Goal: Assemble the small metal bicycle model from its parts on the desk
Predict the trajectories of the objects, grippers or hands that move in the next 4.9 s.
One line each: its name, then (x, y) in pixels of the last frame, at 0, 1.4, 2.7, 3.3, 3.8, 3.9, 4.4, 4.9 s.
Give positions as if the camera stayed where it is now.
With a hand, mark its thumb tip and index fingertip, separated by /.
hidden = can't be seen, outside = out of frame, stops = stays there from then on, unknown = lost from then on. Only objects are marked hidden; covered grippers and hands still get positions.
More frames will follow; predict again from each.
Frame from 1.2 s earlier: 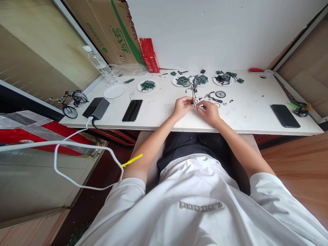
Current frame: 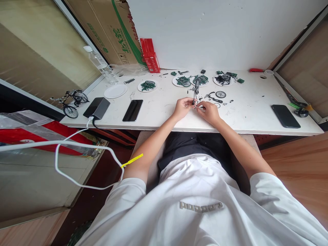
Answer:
right hand: (197, 108)/(197, 107) (196, 108)/(197, 106) (201, 102)/(197, 100) (200, 102)/(197, 99) (201, 102)/(201, 100) (201, 102)/(201, 102) (200, 102)/(202, 105) (200, 102)/(203, 106)

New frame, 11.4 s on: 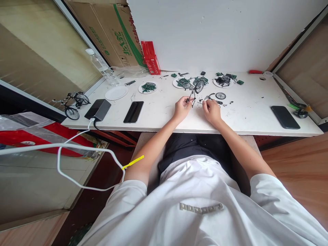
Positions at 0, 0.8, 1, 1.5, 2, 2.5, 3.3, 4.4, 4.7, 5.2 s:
partly assembled model bicycle frame with wheel: (194, 92) (189, 93) (187, 94) (189, 93) (189, 92) (189, 91) (190, 91) (186, 93) stops
small thin screwdriver: hidden (207, 100) (207, 100) (207, 101) (216, 93) (217, 101) hidden (218, 99) (214, 102) (213, 103)
left hand: (194, 101)/(192, 99) (194, 102)/(191, 99) (194, 102)/(190, 100) (194, 102)/(191, 100) (193, 101)/(190, 100) (192, 99)/(189, 98) stops
right hand: (203, 100)/(208, 108) (207, 99)/(205, 100) (207, 99)/(204, 101) (205, 100)/(203, 103) (208, 96)/(212, 98) (214, 101)/(218, 101) (211, 103)/(215, 103) (212, 102)/(217, 99) (208, 106)/(214, 101) (207, 107)/(212, 102)

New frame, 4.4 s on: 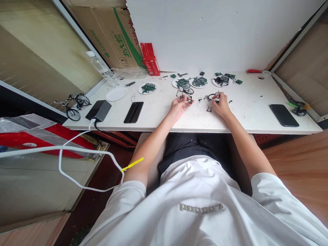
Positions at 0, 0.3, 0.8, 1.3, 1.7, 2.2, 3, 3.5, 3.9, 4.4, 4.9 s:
partly assembled model bicycle frame with wheel: (185, 93) (184, 93) (184, 94) (186, 93) (188, 91) (190, 92) (186, 90) (190, 93) (192, 93) stops
small thin screwdriver: (217, 98) (213, 101) (212, 102) (215, 99) (218, 97) (220, 94) (218, 94) (205, 100) (205, 102) stops
left hand: (188, 96)/(186, 98) (188, 96)/(185, 97) (189, 98)/(185, 97) (191, 99)/(186, 97) (190, 99)/(187, 96) (190, 99)/(187, 96) (191, 103)/(184, 100) (192, 105)/(189, 101) (192, 106)/(190, 102) stops
right hand: (211, 102)/(216, 99) (208, 105)/(214, 101) (207, 106)/(211, 101) (209, 99)/(215, 101) (212, 99)/(216, 99) (213, 99)/(216, 98) (215, 94)/(216, 100) (202, 100)/(201, 100) (201, 101)/(200, 102) stops

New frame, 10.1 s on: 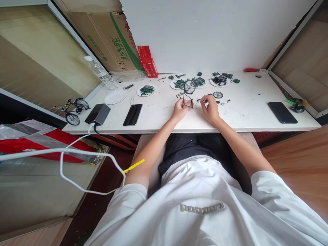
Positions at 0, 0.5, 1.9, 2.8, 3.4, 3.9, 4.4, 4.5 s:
partly assembled model bicycle frame with wheel: (187, 93) (187, 94) (184, 93) (186, 94) (189, 94) (192, 97) stops
small thin screwdriver: (203, 101) (204, 101) (214, 102) (216, 98) (221, 92) (208, 99) (205, 103) (205, 103)
thin black model chain loop: hidden hidden (215, 105) (211, 99) (209, 99) (200, 106) stops
right hand: (201, 101)/(201, 101) (201, 101)/(201, 101) (214, 110)/(219, 104) (209, 98)/(217, 99) (211, 94)/(214, 93) (201, 98)/(205, 100) (200, 101)/(202, 103) (200, 101)/(203, 103)

